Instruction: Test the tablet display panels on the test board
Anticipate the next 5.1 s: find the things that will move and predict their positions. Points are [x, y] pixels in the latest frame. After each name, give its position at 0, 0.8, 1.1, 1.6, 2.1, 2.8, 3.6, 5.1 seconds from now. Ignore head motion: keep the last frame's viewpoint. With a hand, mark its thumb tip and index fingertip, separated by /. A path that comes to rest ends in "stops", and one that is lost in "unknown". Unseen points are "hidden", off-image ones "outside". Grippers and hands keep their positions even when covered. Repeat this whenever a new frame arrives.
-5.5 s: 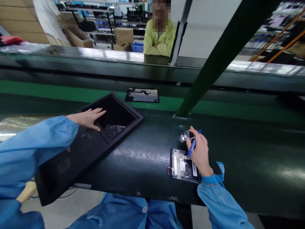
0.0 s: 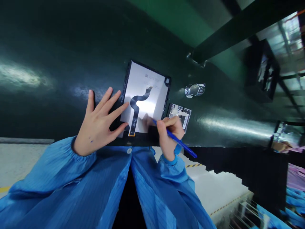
tablet display panel with flex cable: [145, 102] [145, 103] [145, 103] [145, 103] [145, 103] [145, 103] [145, 103] [149, 111]
blue pen: [175, 139] [208, 138] [191, 122] [184, 123] [184, 123] [183, 123] [183, 123] [180, 135]
left hand: [126, 121]/[132, 103] [176, 145]/[176, 140] [166, 121]/[170, 117] [165, 117]/[166, 116] [165, 117]/[168, 115] [167, 117]/[170, 116] [164, 116]/[167, 116] unknown
right hand: [157, 119]/[161, 127] [183, 141]/[191, 136] [180, 115]/[181, 111] [178, 114]/[176, 111] [177, 114]/[175, 111] [176, 114]/[175, 112] [175, 115]/[174, 111] [161, 148]/[171, 113]

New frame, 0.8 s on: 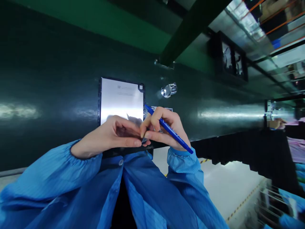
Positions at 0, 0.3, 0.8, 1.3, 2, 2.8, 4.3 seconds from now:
tablet display panel with flex cable: [122, 111] [122, 111] [122, 111] [122, 111] [122, 111] [122, 111] [124, 117]
blue pen: [169, 129] [169, 118] [166, 121] [166, 121] [165, 121] [165, 121] [160, 133]
left hand: [146, 143]/[148, 138] [142, 123]/[145, 118] [146, 119]/[147, 118] stops
right hand: [145, 136]/[157, 131] [158, 114]/[158, 110] [158, 114]/[155, 111] [157, 114]/[154, 112] [156, 115]/[154, 112] [155, 115]/[154, 112] [144, 150]/[146, 114]

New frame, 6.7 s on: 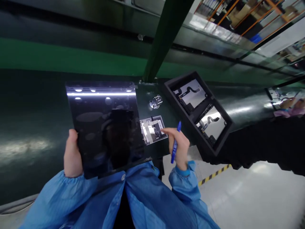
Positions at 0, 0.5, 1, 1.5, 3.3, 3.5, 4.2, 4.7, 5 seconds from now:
tablet display panel with flex cable: [106, 128] [93, 131] [97, 132] [106, 130] [114, 133] [115, 135] [120, 138] stops
blue pen: [176, 142] [162, 128] [163, 128] [144, 149] hidden [133, 114] [143, 100] [139, 101] [139, 101]
clear protective film: [106, 127] [93, 130] [97, 130] [104, 129] [111, 132] [100, 128] [44, 110] [60, 111] [70, 106]
left hand: [73, 125]/[86, 120] [63, 131]/[74, 129] [69, 129]/[79, 127] [70, 130]/[86, 124] [76, 136]/[94, 136] unknown
right hand: [172, 131]/[166, 128] [157, 122]/[154, 124] [157, 122]/[154, 124] [129, 144]/[126, 143] unknown

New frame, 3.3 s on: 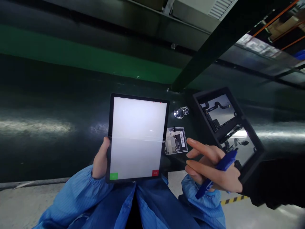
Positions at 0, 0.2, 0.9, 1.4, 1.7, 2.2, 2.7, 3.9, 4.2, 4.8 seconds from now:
tablet display panel with flex cable: [138, 138] [139, 140] [143, 145] [143, 147] [143, 146] [143, 147] [139, 139] [129, 136] [131, 137] [128, 138]
blue pen: hidden [186, 135] [181, 115] [171, 112] [169, 111] [169, 112] [182, 113] [183, 140] [182, 139] [166, 139]
clear protective film: [138, 137] [131, 132] [98, 112] [103, 111] [110, 107] [104, 103] [126, 160] [128, 135] [129, 136] [127, 137]

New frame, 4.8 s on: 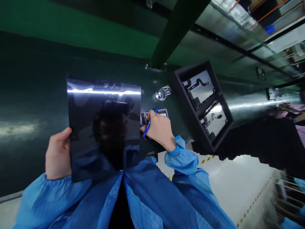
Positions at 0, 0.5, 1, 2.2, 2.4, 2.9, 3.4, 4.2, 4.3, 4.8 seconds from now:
tablet display panel with flex cable: [105, 128] [89, 126] outside [108, 12] [108, 12] [108, 12] [108, 12] hidden hidden hidden
tablet display panel with flex cable: [199, 88] [199, 88] [199, 88] [200, 91] [205, 89] [157, 100] [111, 113] [113, 109] [112, 110] [116, 121]
blue pen: [150, 123] [169, 105] [176, 105] [219, 145] [219, 145] [229, 157] [165, 151] [135, 143] [138, 140] [128, 108]
clear protective film: [105, 127] [89, 124] hidden hidden hidden hidden hidden hidden hidden hidden
left hand: [74, 137]/[67, 132] [61, 137]/[44, 105] [58, 20]/outside [196, 88]/[193, 84] [208, 82]/[206, 79] [126, 126]/[119, 100] [94, 139]/[82, 124] [100, 137]/[91, 117] [100, 137]/[90, 116] [102, 143]/[96, 127]
right hand: [145, 125]/[149, 118] [162, 100]/[163, 91] [172, 98]/[172, 89] [221, 140]/[227, 138] [223, 140]/[226, 139] [237, 148]/[232, 143] [147, 134]/[151, 140] [115, 134]/[126, 142] [119, 131]/[130, 139] [117, 107]/[118, 106]

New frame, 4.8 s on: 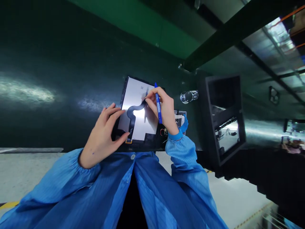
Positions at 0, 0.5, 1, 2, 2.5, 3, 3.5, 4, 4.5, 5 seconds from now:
blue pen: [158, 103] [190, 146] [184, 124] [176, 126] [176, 125] [177, 125] [182, 124] [178, 124] [189, 131] [164, 133]
left hand: [126, 128]/[126, 112] [164, 160]/[162, 156] [162, 129]/[164, 126] [160, 123]/[161, 123] [160, 123]/[161, 122] [161, 123]/[162, 122] [161, 123]/[163, 122] [162, 123]/[164, 123] [161, 125]/[164, 107] [105, 122]/[115, 119]
right hand: [148, 100]/[149, 98] [168, 156]/[179, 146] [175, 120]/[175, 114] [171, 121]/[170, 114] [171, 121]/[170, 115] [170, 121]/[171, 114] [172, 119]/[177, 110] [168, 121]/[174, 110] [174, 127]/[181, 113] [151, 149]/[156, 118]

